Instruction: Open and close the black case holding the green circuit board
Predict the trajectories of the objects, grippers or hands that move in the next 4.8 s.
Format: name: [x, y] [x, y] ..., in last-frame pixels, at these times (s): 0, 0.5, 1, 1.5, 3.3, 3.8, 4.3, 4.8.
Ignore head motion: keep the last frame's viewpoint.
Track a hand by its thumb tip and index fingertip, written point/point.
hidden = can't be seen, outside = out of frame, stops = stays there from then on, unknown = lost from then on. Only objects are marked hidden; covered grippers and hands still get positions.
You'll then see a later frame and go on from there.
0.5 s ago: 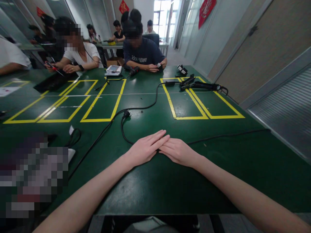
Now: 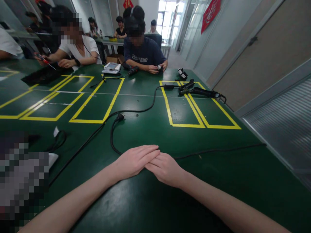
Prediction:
black corded case with green circuit board: hidden hidden hidden [157, 155] [217, 128] [219, 126] [202, 132] [182, 138]
black plastic case lid: hidden hidden hidden [158, 161] [224, 124] [213, 125] [200, 127] [182, 129]
left hand: [150, 160]/[162, 151] [150, 160]/[164, 150] [150, 155]/[162, 146] [149, 154]/[159, 147] [146, 154]/[149, 151] stops
right hand: [148, 166]/[143, 166] [148, 164]/[143, 165] [151, 161]/[144, 160] [155, 160]/[158, 159] [220, 123]/[220, 123] [215, 124]/[223, 119] unknown

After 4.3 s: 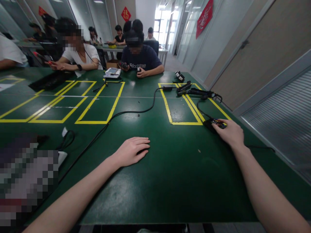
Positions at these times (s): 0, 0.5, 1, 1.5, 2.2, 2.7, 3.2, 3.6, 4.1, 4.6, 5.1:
black corded case with green circuit board: [199, 129] [181, 135] [161, 159] [162, 161] [158, 160] [157, 158] [155, 151] [155, 150] [158, 156] [156, 152] [155, 151]
black plastic case lid: [194, 123] [180, 125] [147, 156] [154, 146] [154, 140] stops
left hand: [147, 151]/[150, 149] [148, 151]/[151, 149] [155, 173]/[152, 154] [152, 169]/[154, 148] [149, 163]/[152, 154] [147, 157]/[147, 159] [146, 149]/[147, 147] [148, 148]/[149, 144] [154, 168]/[148, 154] [149, 157]/[146, 150] [145, 152]/[146, 152]

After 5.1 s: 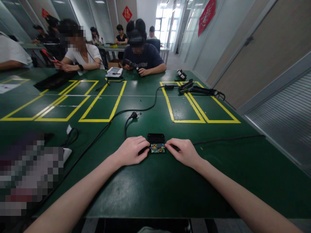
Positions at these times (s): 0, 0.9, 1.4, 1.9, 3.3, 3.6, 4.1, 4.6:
black plastic case lid: [156, 138] [156, 138] [156, 138] [156, 138] [158, 143] [158, 146] [157, 150] [158, 149]
left hand: [148, 149]/[148, 149] [148, 150]/[149, 151] [148, 147]/[149, 149] [148, 147]/[152, 142] [147, 145]/[150, 143] [146, 147]/[152, 144] [154, 158]/[152, 149] [153, 157]/[154, 147]
right hand: [166, 145]/[166, 149] [167, 146]/[166, 150] [167, 143]/[168, 148] [168, 144]/[162, 137] [166, 145]/[163, 143] [167, 148]/[165, 148] [165, 156]/[164, 151] [164, 157]/[162, 151]

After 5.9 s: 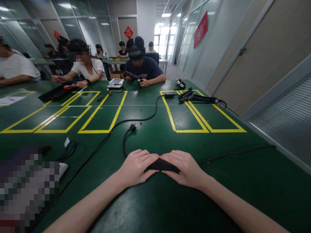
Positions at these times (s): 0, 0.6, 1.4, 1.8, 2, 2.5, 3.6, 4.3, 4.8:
black corded case with green circuit board: [160, 166] [157, 166] [159, 161] [209, 121] [217, 122] [217, 128] [217, 129] [219, 130] [220, 130]
black plastic case lid: [160, 164] [157, 162] [159, 159] [209, 119] [218, 120] [218, 126] [221, 125] hidden hidden
left hand: [159, 170]/[160, 158] [159, 167]/[156, 163] [158, 166]/[158, 152] [155, 168]/[160, 159] [155, 171]/[159, 163] stops
right hand: [163, 171]/[157, 160] [166, 170]/[157, 163] [167, 165]/[158, 154] [210, 122]/[207, 117] [213, 123]/[216, 120] [213, 131]/[217, 127] [219, 127]/[220, 126] [215, 131]/[219, 127] [214, 131]/[217, 127]

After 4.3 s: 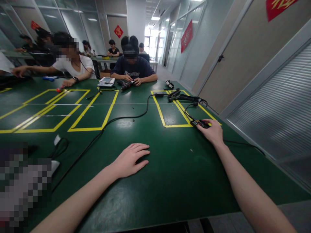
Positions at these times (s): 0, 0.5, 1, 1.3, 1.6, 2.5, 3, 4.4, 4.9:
black corded case with green circuit board: [201, 125] [202, 125] [163, 138] [152, 162] [151, 159] [151, 157] [151, 157] [151, 165] [151, 157]
black plastic case lid: hidden hidden hidden [152, 152] [151, 148] [152, 144] [148, 144] stops
left hand: [147, 161]/[151, 155] [147, 161]/[152, 155] [148, 162]/[151, 153] [152, 169]/[150, 158] [149, 164]/[150, 154] [150, 173]/[152, 148] [143, 155]/[146, 153] [148, 177]/[142, 162] [142, 159]/[144, 155]
right hand: [197, 125]/[201, 122] [197, 126]/[200, 123] [165, 141]/[162, 136] [155, 166]/[149, 160] [155, 160]/[152, 155] [154, 156]/[152, 153] [154, 164]/[149, 152] [160, 160]/[160, 161] [160, 156]/[159, 156]

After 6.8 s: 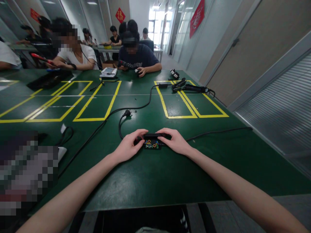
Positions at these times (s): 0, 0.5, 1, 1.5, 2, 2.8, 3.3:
black corded case with green circuit board: [152, 144] [152, 145] [151, 144] [152, 147] [153, 146] [211, 104] [202, 115]
black plastic case lid: [153, 135] [152, 141] [151, 142] [152, 144] [153, 143] [211, 102] [202, 113]
left hand: [144, 141]/[149, 134] [145, 150]/[149, 142] [148, 149]/[149, 142] [153, 151]/[151, 142] [152, 148]/[148, 145] [146, 143]/[151, 135] [146, 145]/[150, 141]
right hand: [158, 137]/[154, 135] [157, 149]/[155, 143] [155, 150]/[151, 142] [154, 151]/[150, 143] [154, 152]/[150, 141] [206, 105]/[207, 100] [198, 117]/[203, 113]

